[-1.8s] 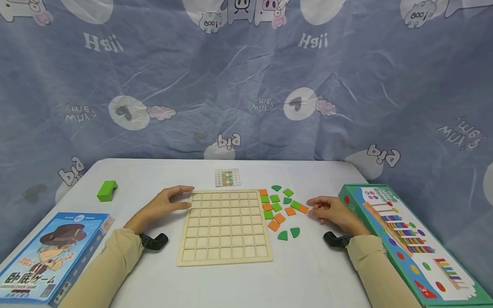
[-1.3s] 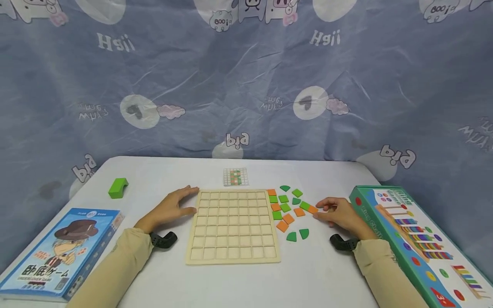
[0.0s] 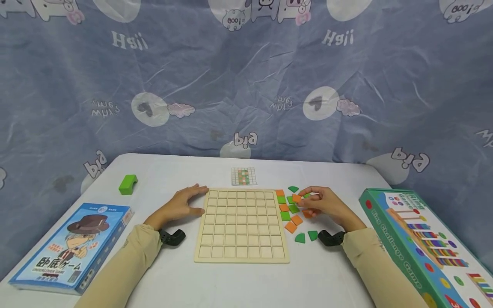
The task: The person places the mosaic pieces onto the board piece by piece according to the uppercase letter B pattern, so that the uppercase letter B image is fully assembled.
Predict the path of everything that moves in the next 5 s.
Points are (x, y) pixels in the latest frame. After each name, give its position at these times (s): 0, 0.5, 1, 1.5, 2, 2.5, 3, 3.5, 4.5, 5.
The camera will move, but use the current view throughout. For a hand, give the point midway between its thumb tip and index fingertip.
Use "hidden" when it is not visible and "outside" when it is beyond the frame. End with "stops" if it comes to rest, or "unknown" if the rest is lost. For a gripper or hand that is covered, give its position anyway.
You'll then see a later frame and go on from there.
orange square tile: (297, 198) (269, 195) (248, 188) (233, 194) (231, 202) stops
right hand: (304, 201) (276, 196) (254, 190) (241, 195) (239, 203) (239, 202) (239, 201) (256, 182) (317, 183) (315, 192)

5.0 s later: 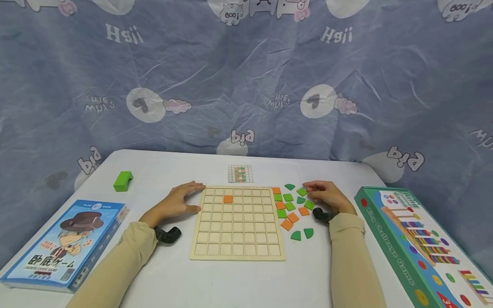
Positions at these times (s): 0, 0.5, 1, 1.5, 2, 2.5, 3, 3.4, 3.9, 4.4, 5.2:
light green square tile: (302, 192) (301, 191) (300, 187) (285, 182) (266, 181) (246, 185) (238, 193) (237, 198) stops
right hand: (311, 189) (310, 193) (308, 188) (293, 183) (273, 183) (254, 187) (246, 194) (247, 200) (246, 197) (265, 177) (297, 178)

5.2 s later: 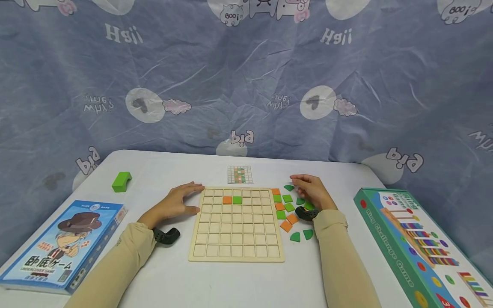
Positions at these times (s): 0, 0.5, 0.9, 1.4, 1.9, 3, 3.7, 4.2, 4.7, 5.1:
dark green quarter-circle tile: (289, 187) (289, 187) (288, 188) (282, 182) (266, 184) (247, 199) stops
right hand: (297, 179) (295, 187) (295, 188) (288, 180) (273, 183) (253, 196) (251, 199) (254, 189) (280, 178) (297, 181)

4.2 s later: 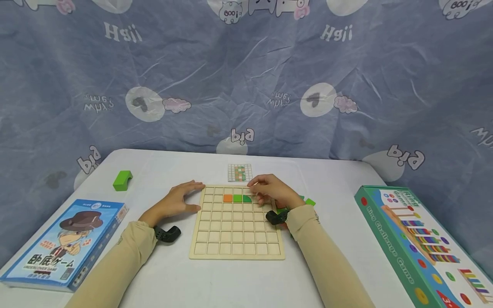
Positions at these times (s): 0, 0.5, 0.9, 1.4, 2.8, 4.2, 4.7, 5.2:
light green square tile: (288, 196) (288, 196) (288, 196) (288, 196) (281, 190) (236, 188) (229, 197) (227, 205)
right hand: (255, 187) (281, 176) (297, 178) (299, 189) (289, 192) (244, 190) (237, 199) (235, 207)

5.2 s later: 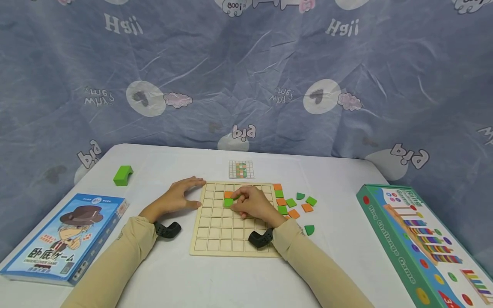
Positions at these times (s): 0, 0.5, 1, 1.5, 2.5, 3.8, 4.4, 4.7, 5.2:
orange square tile: (277, 187) (277, 187) (277, 187) (278, 186) (279, 185) (264, 182) (250, 197) (249, 202) (249, 203)
right hand: (236, 204) (236, 204) (239, 197) (275, 173) (288, 184) (271, 185) (257, 198) (257, 202) (257, 205)

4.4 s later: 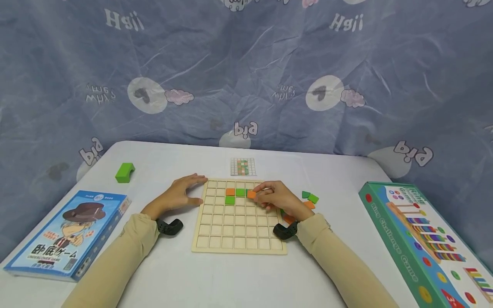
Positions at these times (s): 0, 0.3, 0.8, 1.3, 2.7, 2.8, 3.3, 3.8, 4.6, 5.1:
orange square tile: (289, 219) (289, 219) (289, 219) (289, 219) (291, 217) (291, 217) (284, 204) (259, 200) (231, 196) (230, 209)
right hand: (259, 196) (259, 200) (258, 202) (262, 195) (298, 220) (299, 220) (290, 206) (266, 201) (240, 199) (238, 209)

